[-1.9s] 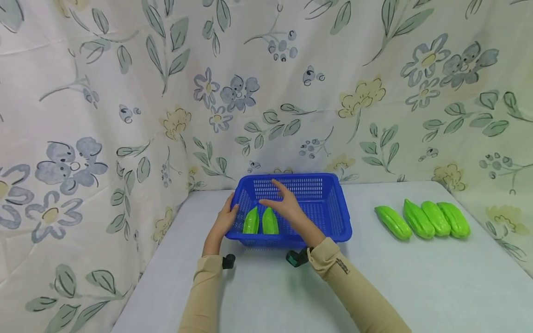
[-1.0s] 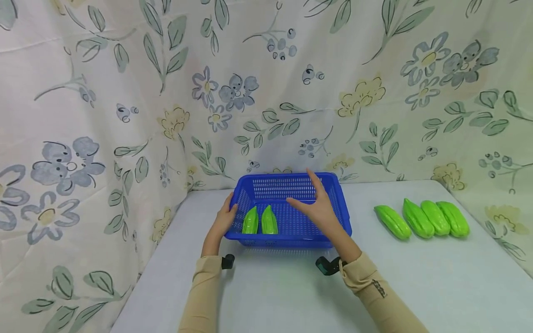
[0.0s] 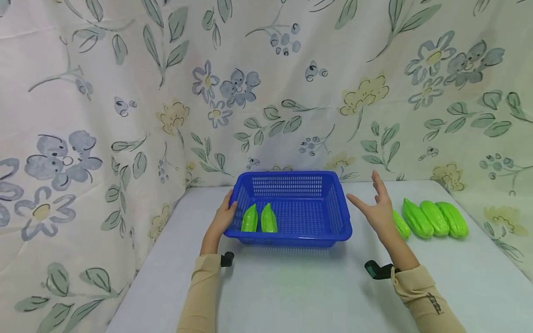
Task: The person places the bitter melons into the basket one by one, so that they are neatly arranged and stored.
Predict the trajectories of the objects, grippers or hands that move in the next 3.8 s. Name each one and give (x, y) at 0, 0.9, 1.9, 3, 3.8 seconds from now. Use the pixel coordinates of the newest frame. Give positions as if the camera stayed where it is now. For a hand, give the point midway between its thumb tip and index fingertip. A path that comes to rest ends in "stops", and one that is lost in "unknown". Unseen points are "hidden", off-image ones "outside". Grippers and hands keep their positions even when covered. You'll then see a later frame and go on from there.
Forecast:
green bitter melon: (401, 226) (401, 226) (389, 220) (390, 207) (376, 184)
right hand: (364, 183) (398, 197) (394, 209) (396, 199) (382, 175)

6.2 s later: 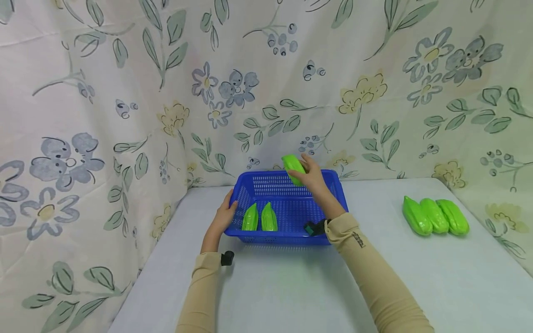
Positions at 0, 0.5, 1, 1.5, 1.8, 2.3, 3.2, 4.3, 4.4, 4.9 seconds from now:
green bitter melon: (294, 170) (286, 172) (281, 176) (278, 179) (280, 184) (282, 192) (280, 217) stops
right hand: (296, 161) (288, 164) (282, 167) (279, 169) (280, 174) (282, 182) (281, 193) (282, 198) (283, 197) (287, 191)

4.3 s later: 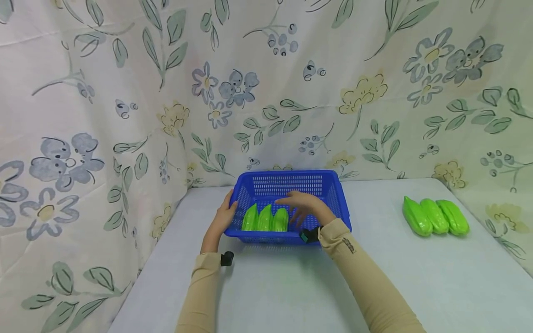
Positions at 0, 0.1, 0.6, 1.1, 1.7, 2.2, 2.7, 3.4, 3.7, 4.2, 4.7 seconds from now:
right hand: (282, 199) (283, 198) (287, 191) (294, 182) (310, 179) (329, 181) unknown

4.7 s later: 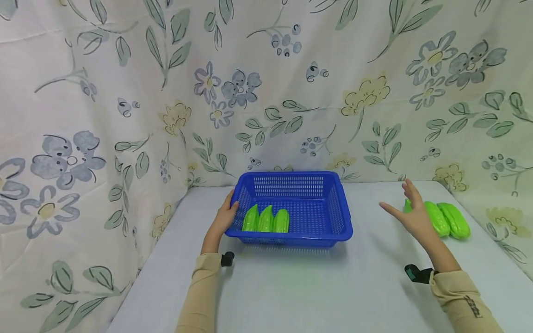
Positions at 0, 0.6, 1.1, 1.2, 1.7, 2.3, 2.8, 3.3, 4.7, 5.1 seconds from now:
green bitter melon: (412, 211) (412, 211) (412, 211) (412, 211) (412, 211) (412, 216) (407, 215) (407, 214) (401, 200) (398, 192)
right hand: (398, 191) (409, 195) (417, 199) (417, 200) (419, 205) (419, 206) (415, 208) (413, 210) (408, 195) (404, 188)

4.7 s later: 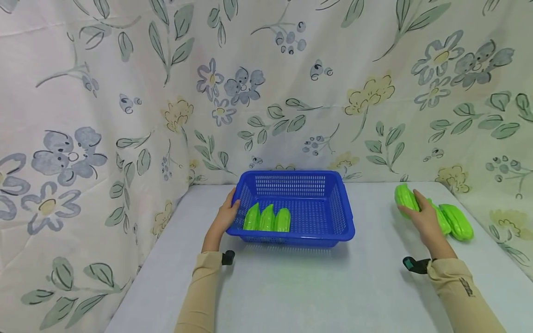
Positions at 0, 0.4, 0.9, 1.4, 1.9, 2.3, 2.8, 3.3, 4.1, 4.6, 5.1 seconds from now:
green bitter melon: (406, 201) (402, 193) (389, 183) (374, 174) (359, 169) (346, 166) (329, 165) (315, 166) (302, 173) (299, 179) (298, 185)
right hand: (411, 195) (407, 189) (393, 179) (378, 171) (361, 165) (348, 163) (330, 162) (316, 163) (303, 169) (301, 173) (299, 178)

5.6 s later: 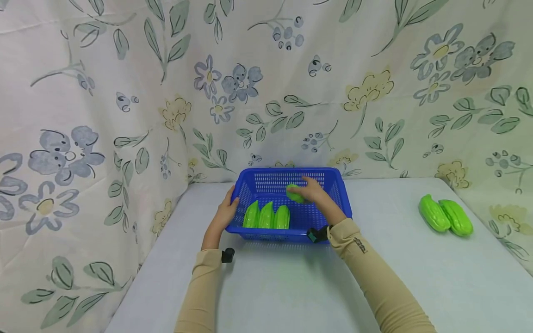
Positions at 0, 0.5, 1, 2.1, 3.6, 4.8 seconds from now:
green bitter melon: (296, 193) (292, 207) (295, 213) stops
right hand: (297, 183) (297, 187) (296, 190) (301, 198) (303, 199) (322, 187)

